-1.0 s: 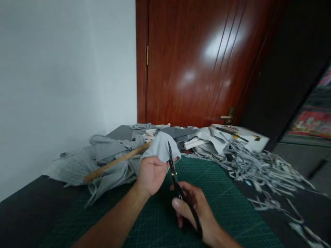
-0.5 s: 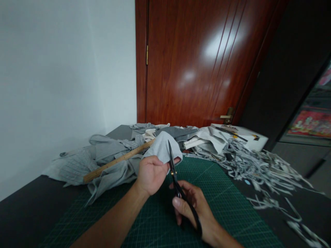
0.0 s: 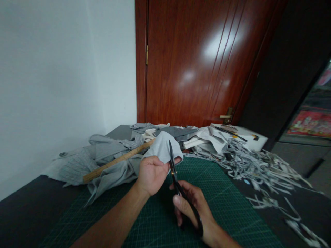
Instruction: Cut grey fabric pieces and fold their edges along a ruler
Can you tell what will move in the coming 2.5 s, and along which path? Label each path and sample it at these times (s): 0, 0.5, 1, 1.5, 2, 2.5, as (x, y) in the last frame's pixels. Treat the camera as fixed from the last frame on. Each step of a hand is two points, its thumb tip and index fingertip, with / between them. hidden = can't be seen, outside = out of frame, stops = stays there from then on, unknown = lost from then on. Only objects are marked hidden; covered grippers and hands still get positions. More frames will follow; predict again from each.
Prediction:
light grey fabric piece: (164, 147) (164, 147) (164, 147) (164, 149) (157, 156) (154, 154)
left hand: (163, 163)/(172, 144) (163, 162)/(169, 141) (163, 161)/(168, 138) (162, 159)/(165, 136) (160, 143)/(158, 141) (162, 148)/(154, 138)
right hand: (173, 197)/(171, 193) (172, 195)/(170, 193) (170, 194)/(170, 194) (169, 196)/(168, 194) (167, 202)/(166, 198) (164, 207)/(166, 199)

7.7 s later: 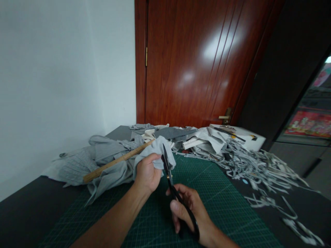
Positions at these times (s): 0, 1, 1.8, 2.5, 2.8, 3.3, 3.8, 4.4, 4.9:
left hand: (163, 155)/(157, 140) (168, 161)/(166, 143) (170, 163)/(168, 143) stops
right hand: (170, 204)/(167, 199) (171, 201)/(166, 198) (173, 197)/(167, 197) (175, 198)/(167, 196) (176, 198)/(168, 196) (174, 197)/(168, 196) (172, 197)/(169, 197) stops

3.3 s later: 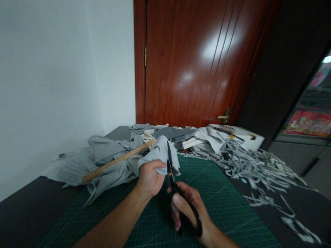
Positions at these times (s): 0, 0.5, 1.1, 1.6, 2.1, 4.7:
left hand: (168, 164)/(168, 142) (167, 163)/(167, 142) (167, 164)/(166, 141) (167, 164)/(166, 141) (167, 164)/(166, 142) (170, 170)/(170, 168)

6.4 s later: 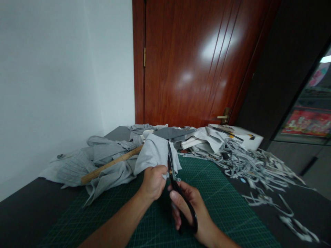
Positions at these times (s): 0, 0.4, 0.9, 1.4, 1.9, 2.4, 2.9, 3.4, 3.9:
black tailor scissors: (173, 183) (171, 184) (168, 186) (168, 186) (168, 186) (167, 187) (167, 187) (169, 186) (171, 183)
light grey fabric piece: (157, 154) (156, 158) (155, 162) (156, 163) (155, 159) (152, 156) (151, 152) (153, 151) (158, 154)
left hand: (169, 171)/(167, 168) (164, 153)/(160, 148) (161, 152)/(158, 149) (158, 148)/(156, 149) (157, 150)/(154, 147) (155, 150)/(154, 148) (158, 157)/(154, 150) (161, 160)/(156, 152) (165, 166)/(161, 155)
right hand: (171, 192)/(169, 198) (167, 197)/(166, 197) (164, 202)/(164, 201) (164, 200)/(165, 200) (163, 202)/(164, 201) (163, 204)/(163, 203) (162, 203)/(163, 202) (167, 202)/(165, 199) (172, 197)/(168, 197)

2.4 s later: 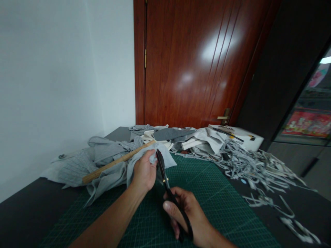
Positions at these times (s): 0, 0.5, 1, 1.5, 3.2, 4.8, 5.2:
black tailor scissors: (167, 187) (167, 188) (169, 186) (172, 183) (169, 187) (175, 181) (177, 179)
light grey fabric piece: (153, 156) (152, 152) (153, 152) (158, 154) (159, 155) (164, 159) (163, 162)
left hand: (156, 150)/(154, 149) (158, 158)/(154, 150) (161, 161)/(156, 152) (166, 166)/(162, 155) (159, 157)/(153, 148) (170, 157)/(183, 166) (173, 165)/(174, 165)
right hand: (163, 204)/(164, 203) (163, 203)/(164, 203) (168, 202)/(166, 199) (172, 196)/(168, 197) (168, 202)/(164, 201) (179, 186)/(171, 194) (181, 183)/(171, 191)

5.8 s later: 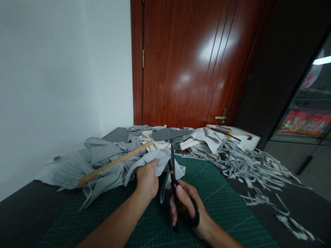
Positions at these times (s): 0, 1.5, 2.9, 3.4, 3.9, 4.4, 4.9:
black tailor scissors: (173, 181) (167, 187) stops
left hand: (160, 159)/(156, 153) (151, 150)/(151, 139) (151, 151)/(150, 137) (152, 152)/(153, 138) (152, 152)/(153, 138) (152, 152)/(153, 137) (151, 152)/(150, 136)
right hand: (176, 185)/(170, 194) (171, 203)/(164, 201) (171, 203)/(163, 201) (171, 202)/(163, 202) (170, 202)/(163, 202) stops

